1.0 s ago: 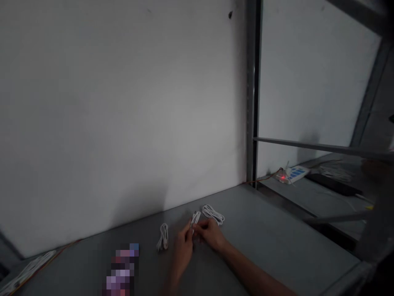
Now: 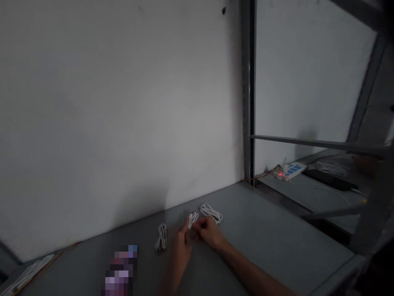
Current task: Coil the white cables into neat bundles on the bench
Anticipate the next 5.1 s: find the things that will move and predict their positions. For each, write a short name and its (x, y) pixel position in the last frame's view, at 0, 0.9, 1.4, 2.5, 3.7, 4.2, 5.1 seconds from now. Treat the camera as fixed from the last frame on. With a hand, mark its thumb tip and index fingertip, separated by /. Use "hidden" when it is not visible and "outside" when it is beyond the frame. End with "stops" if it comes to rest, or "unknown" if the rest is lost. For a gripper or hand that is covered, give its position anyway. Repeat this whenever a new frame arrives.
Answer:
white coiled cable: (193, 220) (193, 221) (193, 221) (191, 228) stops
left hand: (189, 230)/(191, 219) (189, 238)/(193, 218) (191, 239)/(194, 219) (189, 222)/(194, 228) (192, 224)/(193, 227) unknown

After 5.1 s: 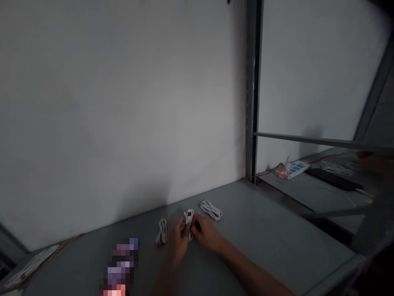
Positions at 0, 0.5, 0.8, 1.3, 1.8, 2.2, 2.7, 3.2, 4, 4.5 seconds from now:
white coiled cable: (189, 222) (191, 222) (191, 222) (191, 226) (191, 225) (191, 222) (190, 221) (176, 243) (163, 243) (163, 243)
white coiled cable: (210, 211) (210, 211) (210, 211) (210, 211) (210, 211) (210, 211) (210, 211) (210, 211) (207, 209) (200, 207)
left hand: (191, 221)/(191, 218) (192, 224)/(196, 218) (190, 222)/(192, 220) (188, 224)/(193, 227) (192, 222)/(192, 225) (190, 225)/(192, 221) (177, 222)/(181, 215) (160, 222)/(165, 217) (188, 230)/(192, 231) (185, 224)/(189, 224)
right hand: (192, 227)/(189, 229) (195, 227)/(193, 229) (191, 224)/(194, 229) (194, 224)/(199, 225) (193, 223)/(198, 225) (191, 225)/(197, 225) (190, 223)/(195, 228) (184, 236)/(183, 244) (212, 213)/(208, 211) (203, 211)/(201, 208)

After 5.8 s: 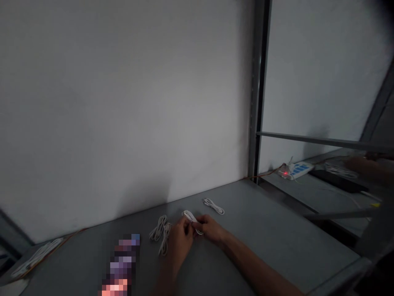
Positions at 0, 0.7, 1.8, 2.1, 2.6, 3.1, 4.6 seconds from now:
left hand: (188, 225)/(193, 228) (189, 221)/(192, 225) (190, 221)/(193, 220) (189, 222)/(193, 219) (190, 220)/(194, 222) (187, 222)/(192, 224) (187, 221)/(191, 223)
right hand: (188, 224)/(191, 232) (190, 217)/(193, 227) (188, 218)/(192, 224) (188, 220)/(190, 226) (189, 221)/(191, 221) (188, 224)/(187, 218) (192, 224)/(187, 223)

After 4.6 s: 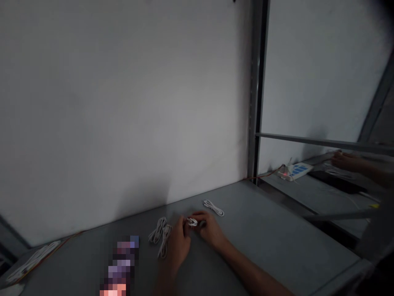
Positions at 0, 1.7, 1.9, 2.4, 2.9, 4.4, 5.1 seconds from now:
right hand: (192, 226)/(187, 225) (193, 225)/(186, 221) (190, 226)/(185, 222) (190, 216)/(189, 207) (191, 219)/(193, 223) (193, 218)/(198, 225) (201, 220)/(204, 221)

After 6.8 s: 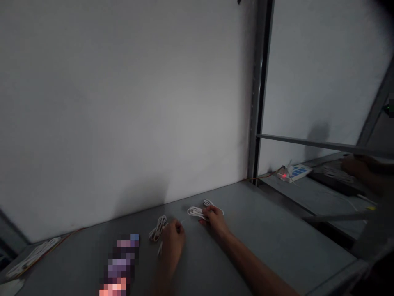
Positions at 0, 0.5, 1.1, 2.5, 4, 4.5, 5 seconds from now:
white coiled cable: (197, 214) (198, 214) (191, 220) (191, 226) (191, 224) (191, 226) (192, 228)
left hand: (179, 227)/(182, 230) (185, 223)/(187, 220) (191, 221)/(190, 223) (190, 221)/(190, 223) (185, 217)/(186, 213) (186, 220)/(184, 212) (190, 224)/(193, 230)
right hand: (201, 209)/(207, 212) (202, 209)/(208, 212) (192, 225)/(197, 222) (190, 226)/(188, 225) (198, 215)/(194, 215) (197, 215)/(194, 218) (195, 219)/(193, 223)

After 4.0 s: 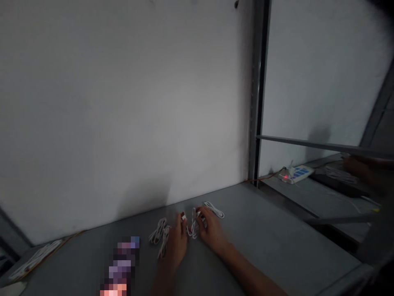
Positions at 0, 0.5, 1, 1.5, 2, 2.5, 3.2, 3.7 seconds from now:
white coiled cable: (192, 226) (192, 228) (193, 230) (193, 230) (192, 230) (193, 230) (199, 237) (198, 238)
left hand: (186, 219)/(187, 215) (187, 222)/(185, 214) (191, 226)/(194, 232) (189, 226)/(194, 235) (190, 221)/(193, 230) (190, 222)/(192, 228) (194, 235)/(197, 237) (190, 237)/(191, 236)
right hand: (198, 217)/(195, 217) (197, 217)/(194, 220) (196, 221)/(193, 225) (195, 222)/(190, 228) (196, 222)/(191, 223) (195, 221)/(194, 228) (204, 221)/(203, 221) (204, 224)/(202, 222)

